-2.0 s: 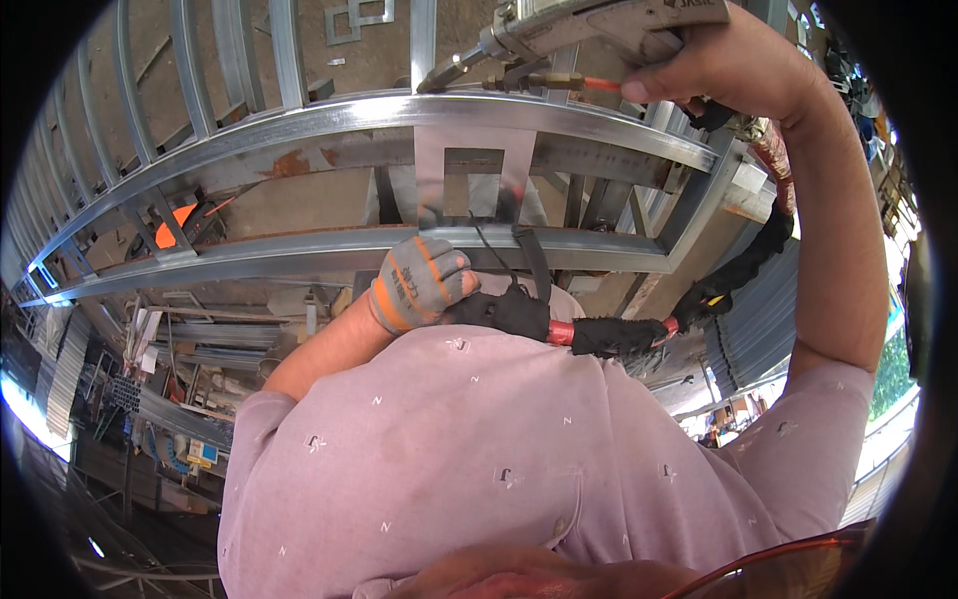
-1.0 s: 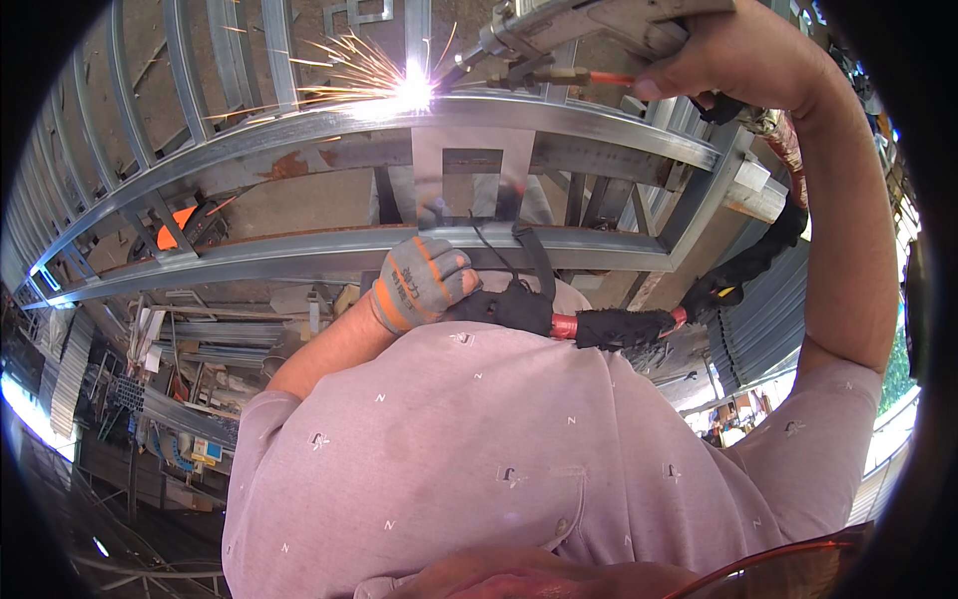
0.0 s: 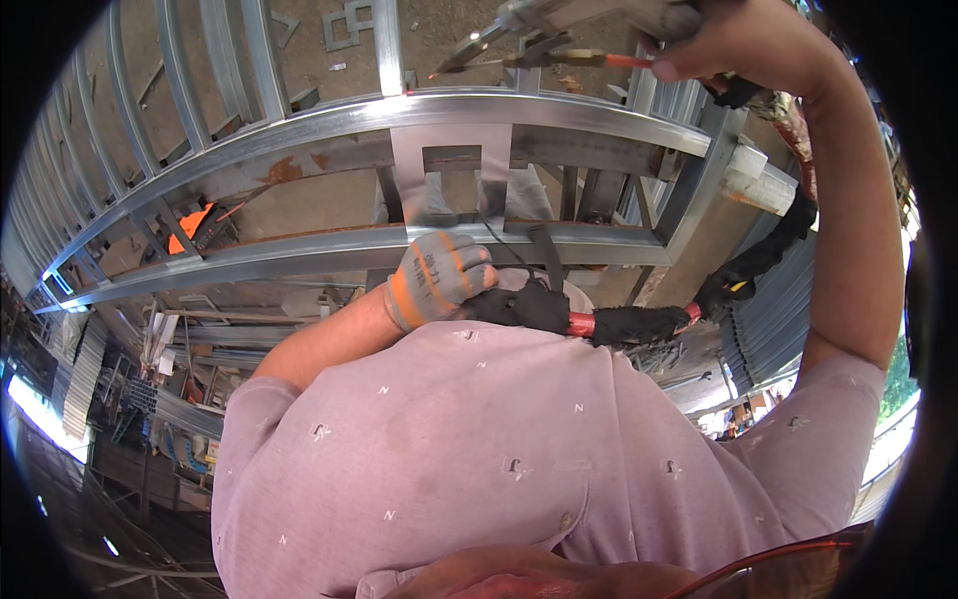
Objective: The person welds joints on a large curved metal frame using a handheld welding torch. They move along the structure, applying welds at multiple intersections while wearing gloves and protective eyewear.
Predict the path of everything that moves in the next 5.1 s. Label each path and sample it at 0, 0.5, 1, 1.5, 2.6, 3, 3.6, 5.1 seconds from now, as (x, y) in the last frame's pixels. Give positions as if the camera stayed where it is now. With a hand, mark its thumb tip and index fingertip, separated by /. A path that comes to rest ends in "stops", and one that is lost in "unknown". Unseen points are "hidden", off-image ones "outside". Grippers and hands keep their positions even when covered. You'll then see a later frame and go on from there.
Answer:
silver handheld welding torch: (614, 12) (703, 55) (681, 55) (684, 59) (744, 73) (773, 101) (762, 99) (798, 119)
black and red wrapped torch cable: (641, 323) (674, 329) (676, 316) (677, 312) (712, 312) (741, 321) (738, 315) (732, 327)
left hand: (473, 304)/(491, 281) (497, 300)/(524, 282) (503, 289)/(515, 280) (502, 288)/(512, 281) (529, 290)/(563, 273) (594, 246)/(620, 262) (579, 297)/(602, 281) (572, 295)/(602, 282)
right hand: (641, 83)/(612, 47) (722, 142)/(699, 103) (702, 131)/(692, 101) (715, 131)/(696, 95) (763, 149)/(744, 99) (783, 174)/(756, 122) (779, 169)/(753, 119) (809, 185)/(806, 150)

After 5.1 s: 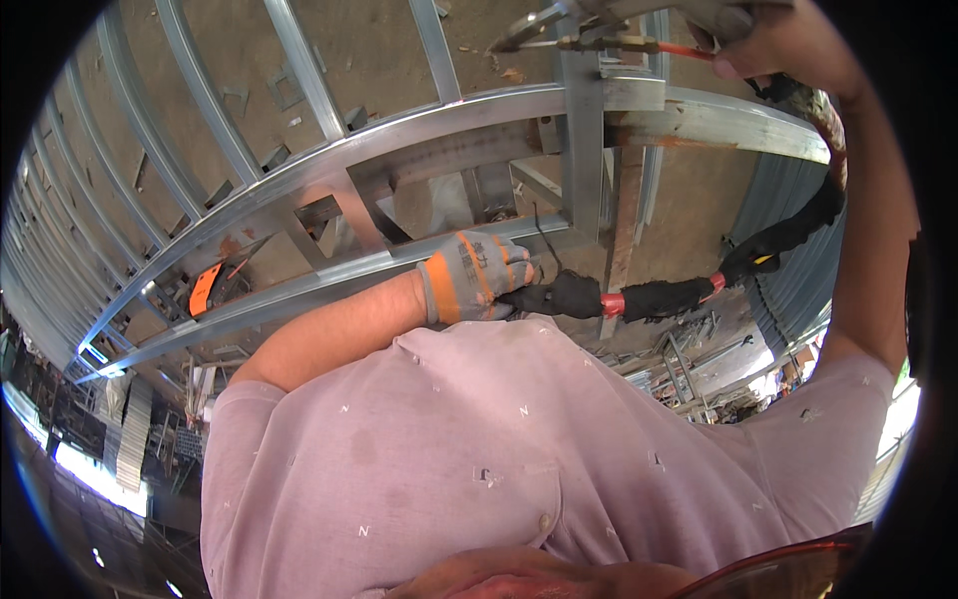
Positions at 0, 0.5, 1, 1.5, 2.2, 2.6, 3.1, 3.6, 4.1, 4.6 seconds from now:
silver handheld welding torch: (666, 12) (804, 325) (564, 308) (480, 228) (486, 217) (486, 218) (487, 221) (489, 227) (489, 232) (497, 257)
black and red wrapped torch cable: (666, 298) (606, 409) (477, 297) hidden hidden hidden hidden hidden hidden hidden
left hand: (496, 296)/(525, 276) (500, 320)/(526, 302) (510, 366)/(529, 359) (483, 330)/(510, 318) (475, 330)/(499, 325) (472, 334)/(494, 330) (479, 337)/(500, 334) (477, 341)/(497, 340) (471, 346)/(490, 346) (479, 357)/(504, 355)
right hand: (713, 88)/(701, 47) (740, 367)/(759, 340) (509, 327)/(546, 319) (473, 289)/(513, 252) (488, 280)/(520, 243) (480, 278)/(520, 247) (482, 282)/(524, 252) (484, 287)/(523, 256) (482, 292)/(521, 263) (489, 317)/(529, 280)

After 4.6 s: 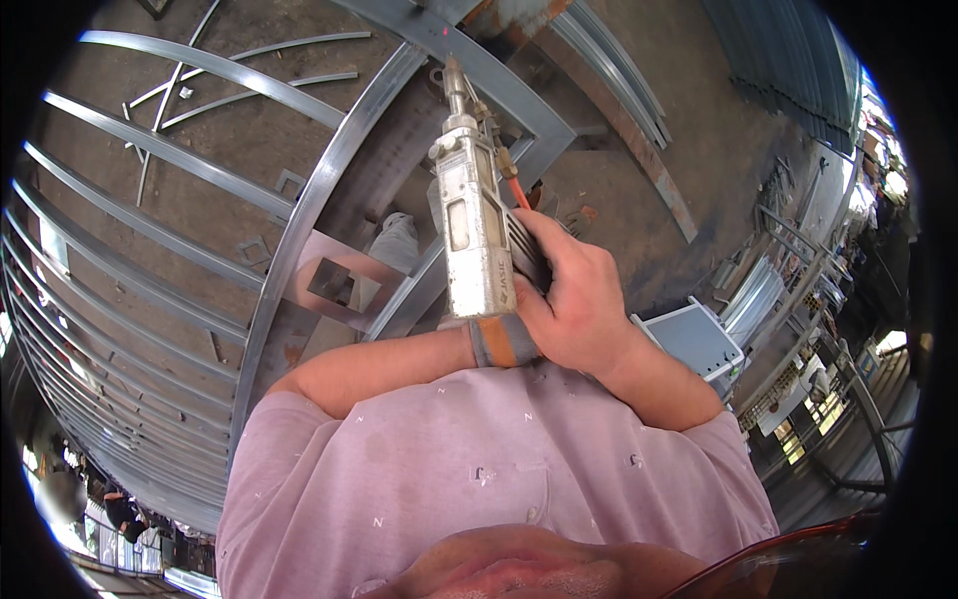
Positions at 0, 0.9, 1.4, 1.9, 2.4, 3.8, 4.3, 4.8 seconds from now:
silver handheld welding torch: (472, 214) (462, 146) (463, 144) (469, 148) (474, 152) (530, 165) (469, 149) (466, 147)
left hand: (557, 327)/(583, 311) (566, 284)/(586, 258) (572, 298)/(593, 268) (574, 304)/(594, 273) (576, 307)/(596, 276) (598, 311)/(617, 279) (582, 305)/(600, 271) (584, 310)/(602, 277)
right hand: (507, 275)/(518, 214) (509, 201)/(520, 149) (513, 198)/(524, 151) (518, 200)/(529, 150) (524, 202)/(532, 154) (563, 221)/(567, 164) (517, 197)/(523, 147) (510, 198)/(527, 155)

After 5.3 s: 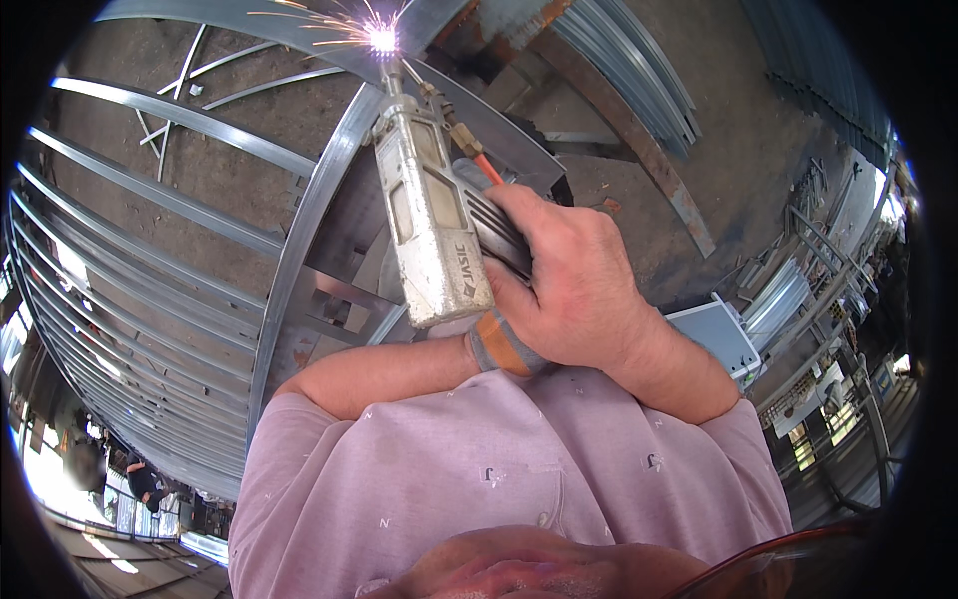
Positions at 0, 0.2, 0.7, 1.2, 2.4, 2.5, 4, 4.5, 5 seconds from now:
silver handheld welding torch: (428, 210) (432, 212) (437, 216) (444, 219) (493, 226) (555, 227) (670, 197) (546, 106) (528, 87)
black and red wrapped torch cable: hidden hidden hidden hidden hidden hidden (518, 468) (578, 484) (594, 485)
left hand: (572, 348)/(595, 315) (571, 349)/(594, 316) (572, 351)/(596, 317) (575, 352)/(597, 320) (589, 352)/(609, 319) (602, 346)/(618, 311) (510, 485)/(487, 495) (634, 537)/(602, 574) (664, 542)/(641, 587)
right hand: (476, 265)/(499, 217) (478, 268)/(502, 219) (482, 269)/(507, 223) (489, 276)/(514, 231) (532, 291)/(540, 228) (561, 302)/(570, 227) (647, 196)/(635, 202) (531, 97)/(527, 127) (517, 82)/(516, 107)

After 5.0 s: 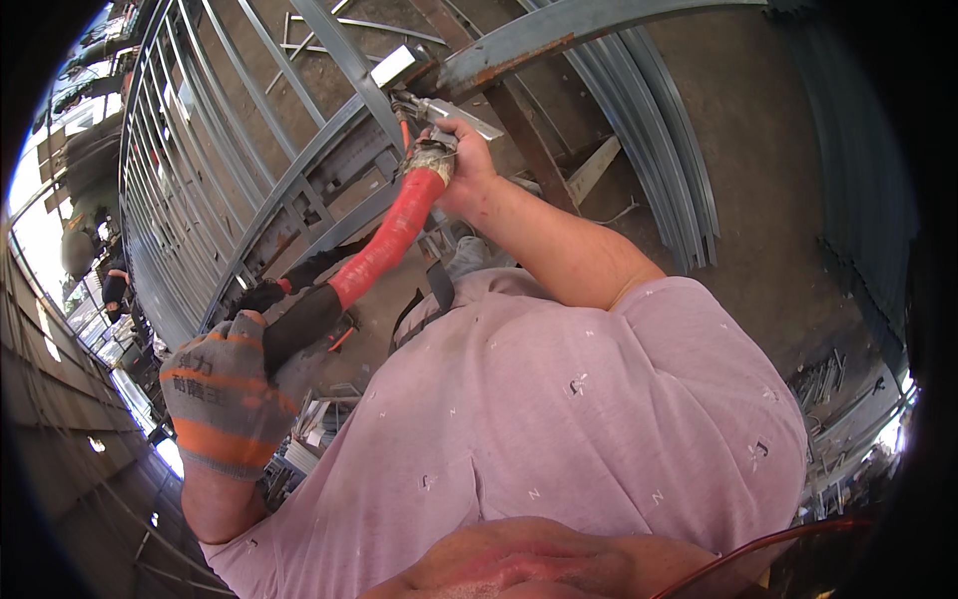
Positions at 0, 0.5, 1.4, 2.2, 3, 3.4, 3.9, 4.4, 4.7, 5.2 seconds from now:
silver handheld welding torch: (445, 123) (440, 122) (432, 122) (423, 128) (568, 65) (545, 306) (581, 278) (494, 232) (482, 221) (479, 221)
black and red wrapped torch cable: (311, 314) (293, 314) (272, 320) (267, 343) (409, 342) (453, 357) (519, 346) (486, 288) (480, 284) (479, 282)
left hand: (301, 358)/(255, 317) (285, 354)/(242, 310) (272, 362)/(224, 317) (266, 388)/(217, 344) (427, 353)/(419, 310) (427, 301)/(416, 273) (287, 251)/(297, 260) (307, 261)/(305, 264) stops
right hand: (439, 118)/(429, 132) (433, 120)/(424, 133) (423, 119)/(415, 131) (415, 126)/(407, 140) (538, 70)/(514, 92) (506, 305)/(522, 276) (567, 323)/(561, 291) (508, 265)/(509, 235) (502, 253)/(496, 226) (501, 251)/(496, 228)

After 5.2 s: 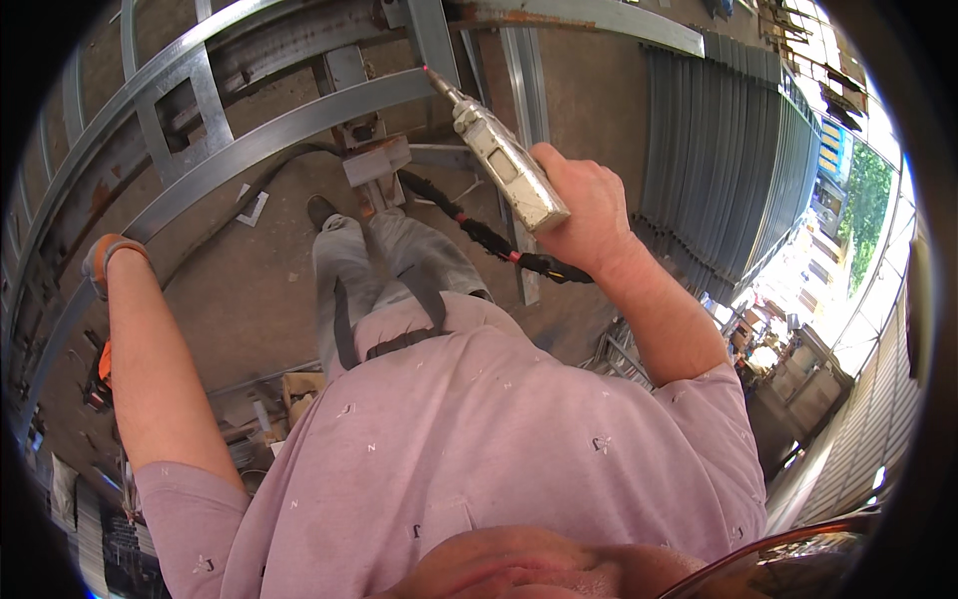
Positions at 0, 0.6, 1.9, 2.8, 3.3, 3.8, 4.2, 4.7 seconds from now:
silver handheld welding torch: (503, 160) (501, 160) (513, 166) (521, 172) (526, 175) (531, 179) (532, 181) (561, 203)
left hand: (116, 248)/(105, 264) (119, 253)/(115, 260) (125, 268)/(120, 268) (124, 273)/(121, 272) (126, 266)/(121, 268) (126, 272)/(121, 272) stops
right hand: (529, 200)/(536, 171) (526, 198)/(532, 173) (521, 210)/(535, 171) (545, 210)/(544, 182) (526, 212)/(551, 189) (530, 215)/(555, 193) (539, 223)/(554, 192) (569, 237)/(571, 214)

